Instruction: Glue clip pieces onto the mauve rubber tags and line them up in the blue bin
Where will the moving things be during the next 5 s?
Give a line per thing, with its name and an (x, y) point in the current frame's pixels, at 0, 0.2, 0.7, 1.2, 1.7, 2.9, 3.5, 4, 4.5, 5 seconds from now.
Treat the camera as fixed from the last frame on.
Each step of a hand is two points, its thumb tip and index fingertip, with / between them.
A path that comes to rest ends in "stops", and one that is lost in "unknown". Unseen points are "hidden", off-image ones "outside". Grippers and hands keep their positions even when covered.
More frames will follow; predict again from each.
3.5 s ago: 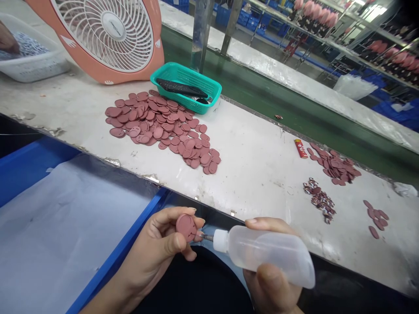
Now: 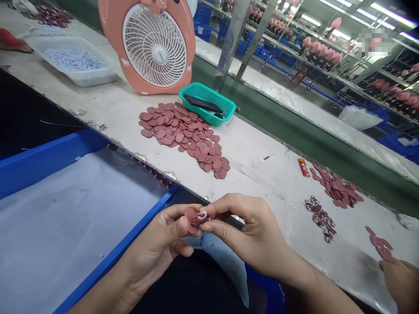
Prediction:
mauve oval rubber tag: (192, 220) (193, 219) (192, 216) (187, 215) (186, 217) (172, 185) (113, 180) hidden hidden hidden
small maroon and white clip piece: hidden hidden (194, 211) (170, 209) (158, 213) (131, 183) (99, 170) hidden hidden hidden
left hand: (191, 217)/(197, 219) (191, 217)/(197, 215) (193, 215)/(199, 210) (186, 214)/(194, 209) (184, 216)/(193, 209) (169, 203)/(163, 202) (116, 175)/(122, 179) (115, 150)/(110, 148) (92, 138)/(87, 133) (147, 138)/(147, 134)
right hand: (201, 225)/(201, 220) (202, 226)/(202, 223) (201, 227)/(198, 224) (196, 226)/(192, 222) (193, 232)/(185, 221) (181, 200)/(174, 190) (143, 208)/(130, 199) unknown

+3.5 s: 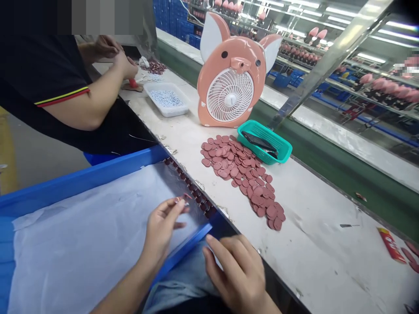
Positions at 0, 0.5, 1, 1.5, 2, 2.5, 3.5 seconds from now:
translucent glue bottle: (321, 223) (321, 223) (321, 223) (319, 222) (312, 252) (281, 269) outside
mauve oval rubber tag: hidden hidden hidden hidden (257, 233) (251, 254) (269, 275)
left hand: (185, 199)/(183, 201) (172, 164)/(168, 162) (164, 155)/(161, 150) (209, 165)/(208, 161) (254, 228)/(258, 229) (256, 259)/(253, 244) (273, 279)/(263, 256)

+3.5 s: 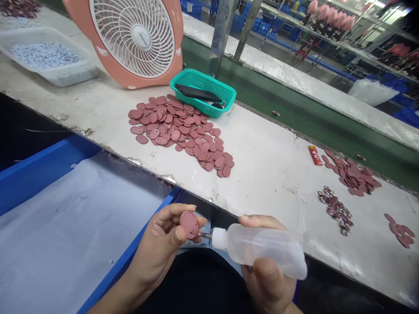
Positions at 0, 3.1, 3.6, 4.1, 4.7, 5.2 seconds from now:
translucent glue bottle: (262, 249) (263, 158) stops
mauve oval rubber tag: (189, 225) (203, 202) (182, 250) (187, 250) (188, 249) (181, 257)
small maroon and white clip piece: (276, 113) (348, 106) (201, 258) (194, 279) (188, 280) (151, 295)
left hand: (187, 228)/(190, 209) (207, 198)/(201, 190) (179, 259)/(191, 237) (185, 252)/(193, 241) (187, 253)/(194, 240) (181, 269)/(191, 246)
right hand: (262, 260)/(248, 223) (345, 107)/(341, 108) (202, 259)/(198, 247) (206, 264)/(196, 260) (205, 266)/(195, 271) (198, 279)/(180, 281)

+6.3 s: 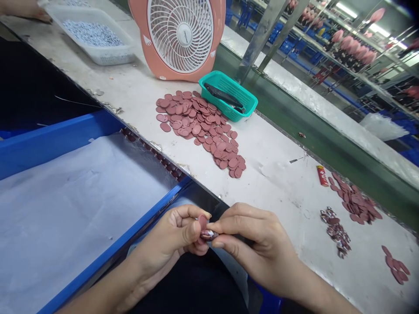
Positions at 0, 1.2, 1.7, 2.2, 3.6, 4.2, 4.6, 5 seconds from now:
translucent glue bottle: (278, 167) (278, 167) (278, 167) (278, 167) (232, 211) (241, 202) (274, 240) (269, 255)
mauve oval rubber tag: (202, 225) (165, 184) (126, 145) hidden hidden hidden hidden hidden
small maroon and white clip piece: (208, 235) (156, 193) (132, 148) hidden hidden hidden hidden hidden
mauve oval rubber tag: hidden hidden hidden hidden (217, 225) (235, 238) (217, 216) (215, 213)
left hand: (204, 225)/(205, 222) (166, 195)/(162, 197) (132, 145)/(129, 145) (133, 139)/(129, 138) (218, 231)/(221, 217) (247, 258)/(246, 238) (221, 229)/(221, 211) (216, 223)/(219, 204)
right hand: (213, 242)/(207, 231) (166, 201)/(160, 190) (246, 195)/(245, 185) (288, 184)/(296, 183) (237, 215)/(235, 198) (249, 201)/(248, 189) (303, 242)/(271, 214) (292, 262)/(271, 228)

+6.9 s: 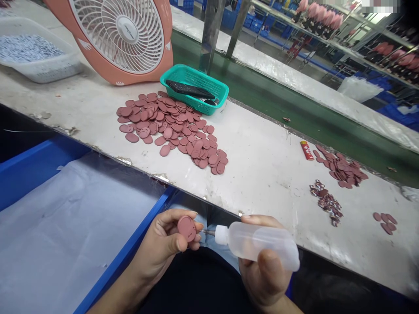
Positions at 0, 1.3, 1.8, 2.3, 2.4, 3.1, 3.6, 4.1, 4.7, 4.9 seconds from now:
translucent glue bottle: (261, 243) (263, 139) (256, 147) stops
mauve oval rubber tag: (187, 229) hidden hidden (201, 193) (195, 205) (177, 248) (177, 244) (176, 241) stops
small maroon and white clip piece: (287, 120) (287, 120) (309, 118) (332, 117) (321, 115) (196, 231) (195, 233) (195, 233) (194, 239) (194, 235)
right hand: (257, 251)/(244, 222) (255, 142)/(256, 138) unknown

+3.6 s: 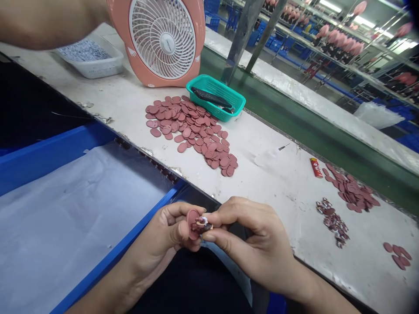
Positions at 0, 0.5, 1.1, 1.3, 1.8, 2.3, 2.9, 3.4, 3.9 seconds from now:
mauve oval rubber tag: (193, 223) (192, 220) (191, 220) (190, 219) (189, 219) (191, 220) (192, 217) (191, 210) (192, 211)
small maroon and white clip piece: (202, 224) (202, 225) (201, 229) (200, 226) (200, 221) (199, 221) (198, 217) (196, 214) (195, 209)
left hand: (191, 226)/(200, 216) (188, 219)/(200, 212) (188, 222)/(199, 213) (188, 221)/(199, 212) (183, 219)/(197, 217) (187, 221)/(197, 218) (189, 214)/(200, 213) (187, 209)/(197, 211) (189, 204)/(199, 205)
right hand: (203, 236)/(201, 228) (203, 233)/(200, 227) (199, 235)/(197, 231) (199, 235)/(198, 230) (196, 244)/(193, 214) (200, 229)/(197, 229) (199, 227)/(197, 227) (196, 223)/(195, 223) (197, 216)/(196, 214)

